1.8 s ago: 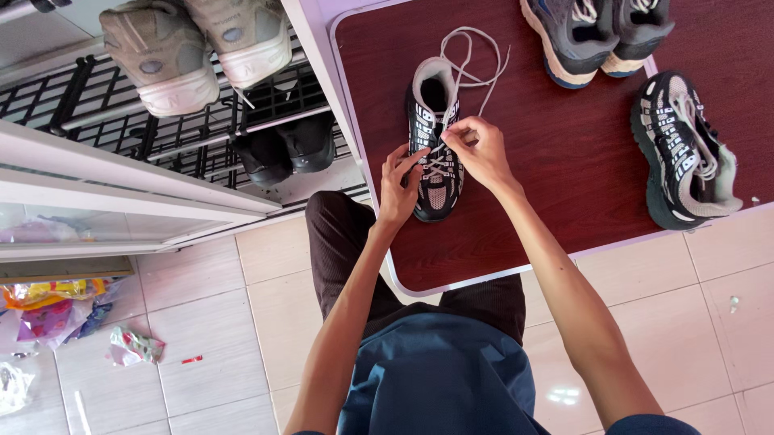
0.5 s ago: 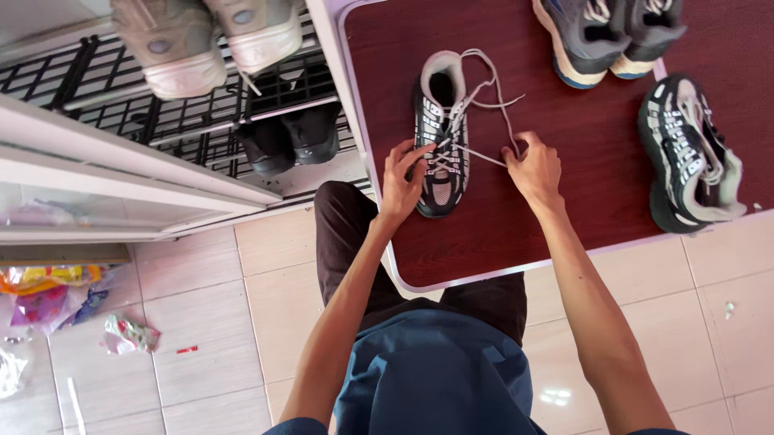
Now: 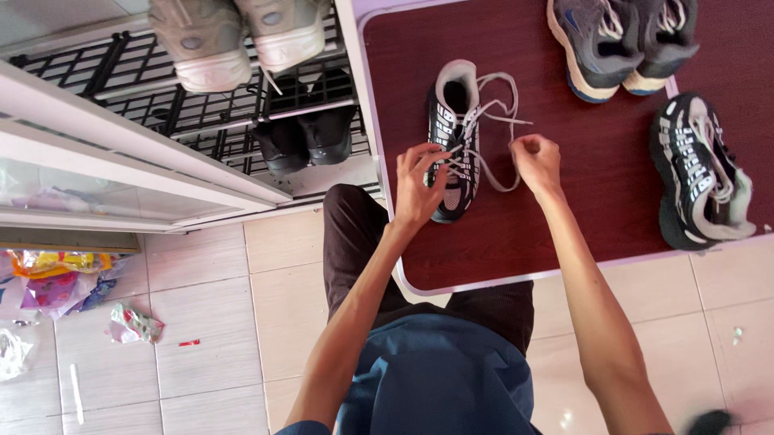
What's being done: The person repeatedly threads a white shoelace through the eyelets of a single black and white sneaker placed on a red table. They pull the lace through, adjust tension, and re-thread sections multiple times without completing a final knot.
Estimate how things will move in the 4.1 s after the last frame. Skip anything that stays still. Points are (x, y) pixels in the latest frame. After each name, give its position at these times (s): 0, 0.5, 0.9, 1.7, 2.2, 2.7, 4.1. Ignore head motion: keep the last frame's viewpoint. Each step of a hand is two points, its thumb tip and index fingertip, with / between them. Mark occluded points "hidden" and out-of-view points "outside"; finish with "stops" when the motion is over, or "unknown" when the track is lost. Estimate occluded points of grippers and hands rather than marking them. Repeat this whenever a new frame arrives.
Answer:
white shoelace: (486, 135) (459, 141) (429, 148) (421, 158) (445, 150) (479, 146) (461, 136)
left hand: (445, 167)/(448, 154) (433, 131)/(433, 118) (381, 128)/(383, 115) (398, 159)/(400, 148) (421, 137)/(424, 130) (432, 165)/(431, 153) (422, 152)/(420, 140)
right hand: (511, 145)/(510, 145) (442, 166)/(437, 160) (429, 188)/(428, 185) (406, 113)/(397, 104) (431, 149)/(425, 145) (537, 120)/(538, 119) (443, 151)/(447, 159)

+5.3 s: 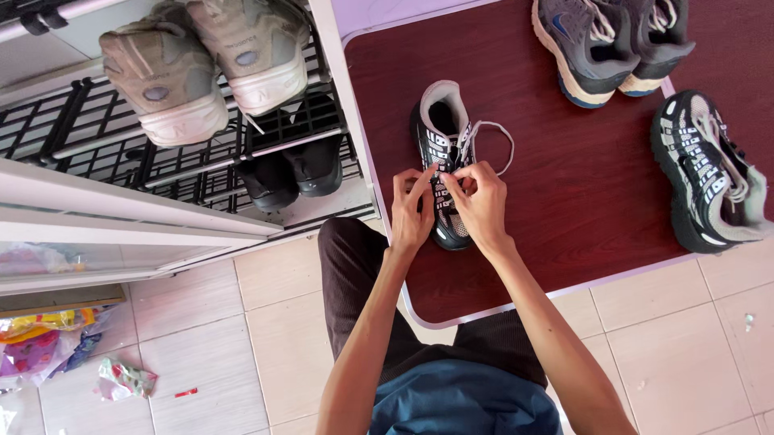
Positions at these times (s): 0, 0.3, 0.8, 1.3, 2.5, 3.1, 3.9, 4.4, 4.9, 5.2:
white shoelace: (467, 161) (469, 161) (466, 169) (466, 175) (454, 164) (461, 165) (465, 170) (448, 167) (459, 170) (451, 166)
left hand: (429, 188)/(434, 166) (426, 193)/(438, 168) (428, 192)/(437, 171) (427, 192)/(435, 171) (415, 177)/(420, 182) (437, 171)/(438, 165) (438, 175)/(440, 168) (411, 171)/(411, 169) (437, 166)/(435, 156) (409, 176)/(409, 168)
right hand: (444, 175)/(455, 178) (447, 186)/(456, 182) (455, 169)/(458, 167) (456, 138)/(454, 136) (454, 169)/(451, 162) (457, 173)/(453, 163) (458, 178)/(458, 172) (466, 167)/(459, 162) (465, 162)/(457, 160) (469, 160)/(462, 158)

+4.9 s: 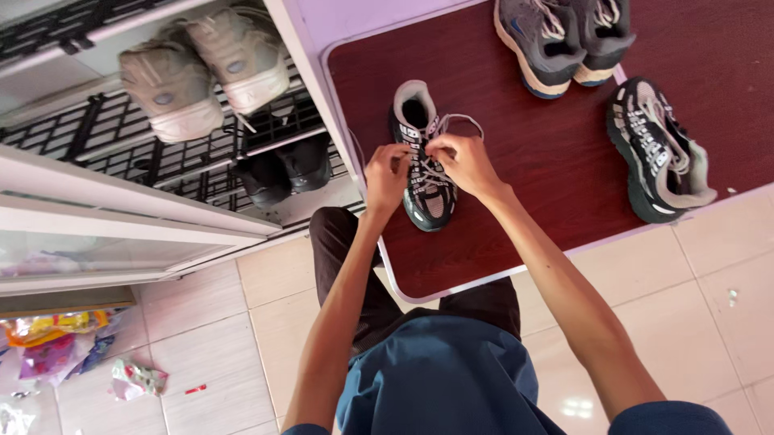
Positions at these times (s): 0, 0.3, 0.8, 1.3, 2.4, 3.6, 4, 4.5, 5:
white shoelace: (428, 160) (421, 156) (421, 164) (418, 158) (417, 155) (423, 159) (421, 157) (422, 154) (393, 165)
left hand: (408, 157)/(406, 148) (385, 169)/(384, 161) (407, 164)/(407, 157) (386, 163)/(377, 152) (383, 176)/(382, 176) (414, 160)/(408, 151) (406, 146)/(404, 146) (407, 139)/(406, 141) (353, 188)/(346, 179)
right hand: (433, 151)/(426, 150) (436, 149)/(429, 147) (448, 148)/(439, 143) (441, 151)/(432, 149) (433, 158)/(431, 152) (431, 144)/(433, 144) (436, 136)/(441, 133) (438, 133)/(439, 133) (396, 149)/(391, 148)

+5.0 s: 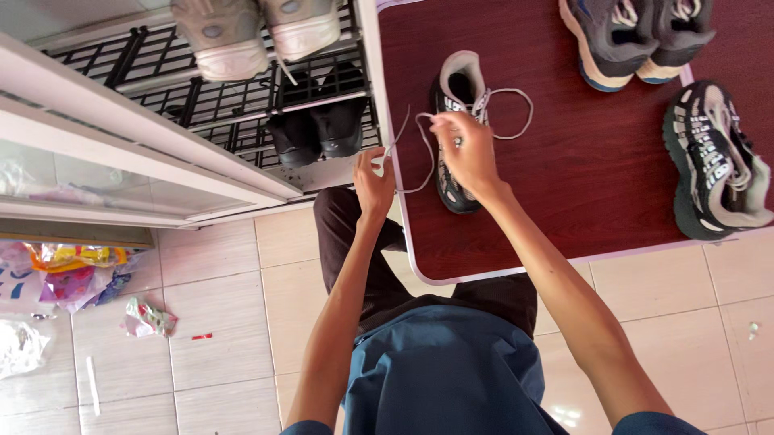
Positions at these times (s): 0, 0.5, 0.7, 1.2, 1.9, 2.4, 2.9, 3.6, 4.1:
black and white sneaker: (461, 133) (461, 133) (461, 133) (461, 133) (461, 130) (451, 160) (454, 170) stops
white shoelace: (433, 138) (430, 143) (452, 134) (457, 124) (463, 138) (457, 167) (471, 164) (471, 158) (466, 161)
left hand: (388, 157)/(382, 147) (414, 166)/(412, 160) (427, 163)/(425, 155) (480, 136)/(482, 120) (447, 113)/(448, 108) (442, 152)/(442, 148) (464, 163)/(466, 157) stops
right hand: (441, 120)/(435, 119) (434, 110)/(423, 107) (468, 94)/(454, 89) (489, 117)/(476, 103) (470, 103)/(482, 105) (484, 142)/(478, 142) (481, 150)/(473, 151) stops

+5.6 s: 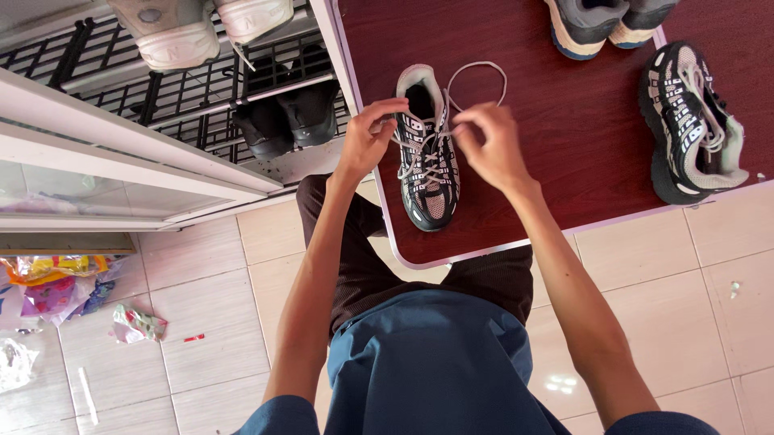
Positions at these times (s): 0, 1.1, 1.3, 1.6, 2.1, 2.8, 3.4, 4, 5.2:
white shoelace: (438, 137) (442, 138) (442, 138) (443, 136) (446, 134) (447, 133) (457, 132) (458, 131) (482, 134)
left hand: (390, 124)/(406, 107) (374, 150)/(410, 118) (385, 142)/(411, 116) (388, 144)/(411, 115) (400, 136)/(409, 113) (406, 136)/(421, 114) (411, 133)/(429, 116) (434, 121)/(428, 121) (417, 126)/(425, 113)
right hand: (459, 130)/(463, 120) (476, 133)/(476, 133) (461, 139)/(460, 129) (472, 133)/(471, 132) (447, 139)/(447, 136) (460, 134)/(461, 131) (440, 144)/(448, 113) (449, 136)/(453, 130) (536, 135)/(531, 131)

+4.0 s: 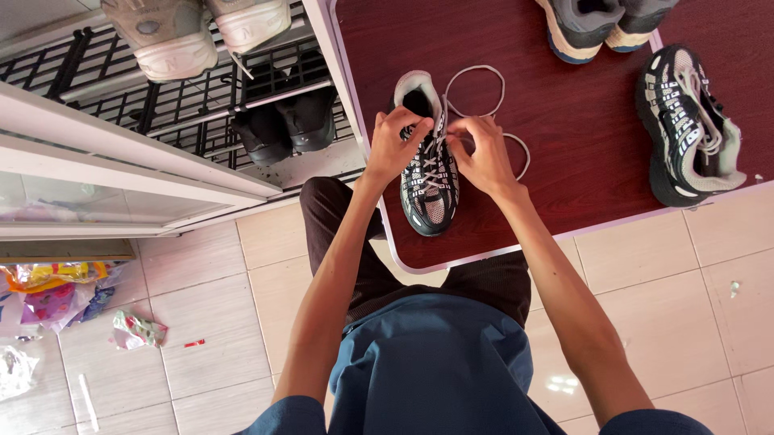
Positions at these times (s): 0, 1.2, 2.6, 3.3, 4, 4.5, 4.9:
black and white sneaker: (424, 153) (429, 150) (424, 150) (424, 153) (435, 139) stops
white shoelace: (457, 135) (482, 137) (472, 137) (453, 136) (467, 132) stops
left hand: (432, 125)/(427, 125) (415, 130)/(423, 117) (400, 149)/(418, 121) (420, 141)/(411, 127) (432, 135)/(419, 134) (417, 139)/(417, 140) (417, 138)/(418, 139)
right hand: (448, 140)/(451, 134) (535, 138)/(530, 134) (504, 83)/(497, 82) (433, 116)/(432, 115) (449, 114)/(442, 106) (437, 128)/(437, 121) (436, 134)/(436, 129)

